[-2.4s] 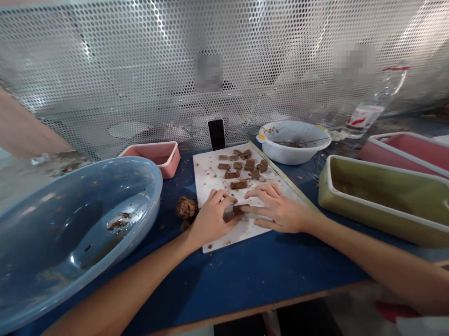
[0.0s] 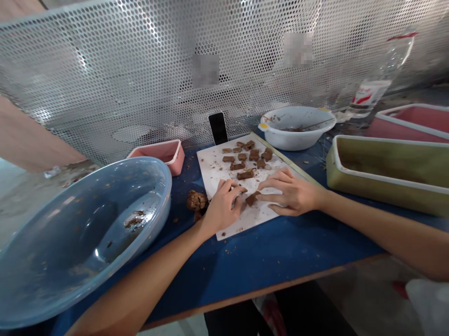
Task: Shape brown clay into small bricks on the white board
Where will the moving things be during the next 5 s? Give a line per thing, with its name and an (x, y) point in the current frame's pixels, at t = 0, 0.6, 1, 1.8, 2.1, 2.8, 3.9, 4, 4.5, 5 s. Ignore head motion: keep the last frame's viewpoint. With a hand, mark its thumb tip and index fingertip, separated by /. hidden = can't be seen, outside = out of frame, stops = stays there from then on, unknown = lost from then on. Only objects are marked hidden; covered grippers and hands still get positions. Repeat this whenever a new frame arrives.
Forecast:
left hand: (238, 197)/(248, 194) (236, 198)/(249, 201) (250, 200)/(249, 194) (253, 205)/(251, 200) (254, 205)/(251, 200) (236, 199)/(248, 197) (235, 198)/(247, 198) (236, 197)/(247, 197) (252, 203)/(249, 195) (244, 195)/(247, 195)

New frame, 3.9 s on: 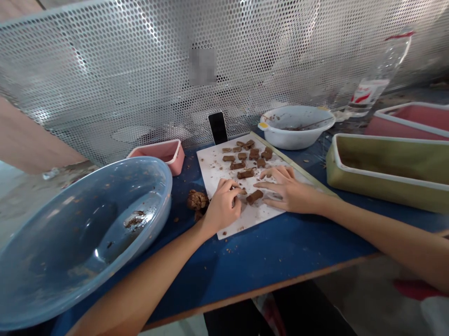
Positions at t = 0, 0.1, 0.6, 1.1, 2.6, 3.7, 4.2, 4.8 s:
left hand: (235, 197)/(247, 196) (237, 196)/(247, 196) (252, 201)/(249, 194) (245, 194)/(247, 194) (241, 193)/(246, 192) (251, 203)/(252, 179) (252, 204)/(251, 183) (252, 204)/(250, 182)
right hand: (263, 200)/(254, 188) (261, 200)/(255, 190) (258, 197)/(258, 193) (256, 190)/(257, 192) (258, 197)/(258, 194) unknown

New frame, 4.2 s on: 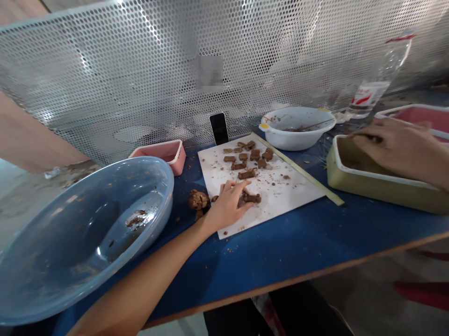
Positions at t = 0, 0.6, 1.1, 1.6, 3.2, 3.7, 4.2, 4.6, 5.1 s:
right hand: (352, 126)/(350, 133) (264, 185)/(259, 196) (266, 197)/(253, 197) (269, 204)/(253, 197) (272, 205)/(255, 197) unknown

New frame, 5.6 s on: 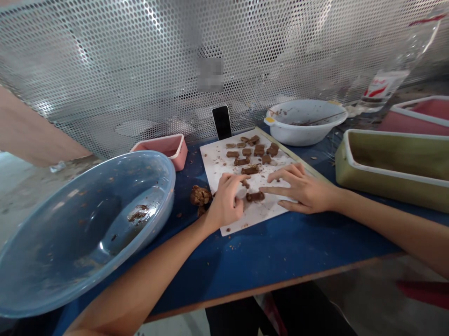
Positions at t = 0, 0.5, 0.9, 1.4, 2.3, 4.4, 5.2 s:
left hand: (240, 199)/(252, 179) (256, 204)/(253, 179) (252, 202)/(252, 179) (243, 205)/(252, 176) (234, 199)/(247, 180) (241, 202)/(252, 176) (242, 204)/(256, 176)
right hand: (278, 201)/(259, 191) (261, 208)/(247, 197) (263, 208)/(246, 194) (258, 199)/(246, 191) (257, 201)/(249, 202) unknown

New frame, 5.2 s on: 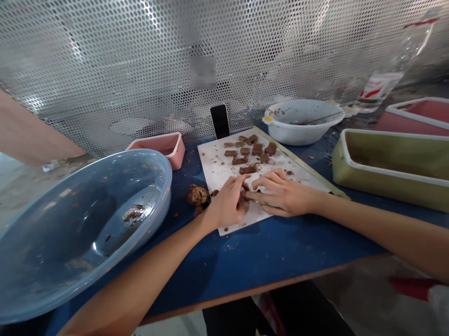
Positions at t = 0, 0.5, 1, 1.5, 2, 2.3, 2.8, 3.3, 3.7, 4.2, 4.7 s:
left hand: (240, 203)/(254, 175) (240, 202)/(253, 176) (237, 201)/(251, 177) (237, 201)/(250, 178) (237, 201)/(250, 178) (237, 202)/(250, 178) (237, 201)/(251, 178) (237, 202)/(250, 178) (236, 201)/(249, 177) (238, 198)/(245, 176) (235, 198)/(242, 176)
right hand: (260, 206)/(245, 197) (262, 206)/(247, 198) (262, 210)/(252, 202) (261, 211)/(250, 201) (259, 214)/(251, 201) (259, 215)/(250, 202) (259, 215)/(250, 202) (263, 211)/(251, 202) (261, 196)/(253, 185) (259, 207)/(255, 199) (257, 200)/(254, 192)

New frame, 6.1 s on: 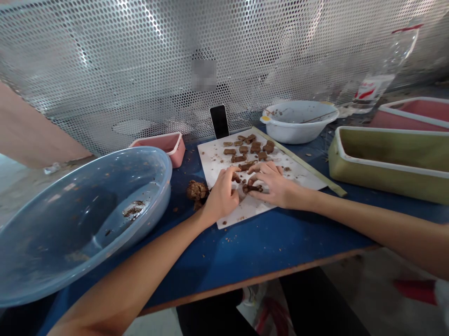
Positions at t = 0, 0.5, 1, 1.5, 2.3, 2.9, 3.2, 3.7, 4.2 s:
small brown clay brick: (252, 188) (249, 179) (260, 169) (255, 174) (250, 174) (248, 173) (249, 172) (249, 183) (248, 189)
left hand: (231, 192)/(241, 172) (234, 188)/(243, 179) (241, 176)/(243, 175) (259, 184)/(253, 181) (258, 181)/(252, 181) (254, 180)/(250, 179) (252, 181)/(249, 178) (247, 190)/(246, 188) (247, 194)/(242, 195)
right hand: (249, 192)/(251, 188) (250, 184)/(250, 180) (257, 163)/(261, 174) (254, 169)/(251, 174) (250, 174)/(245, 172) (261, 163)/(256, 167) (264, 170)/(263, 161) (259, 185)/(255, 172) (254, 192)/(252, 182)

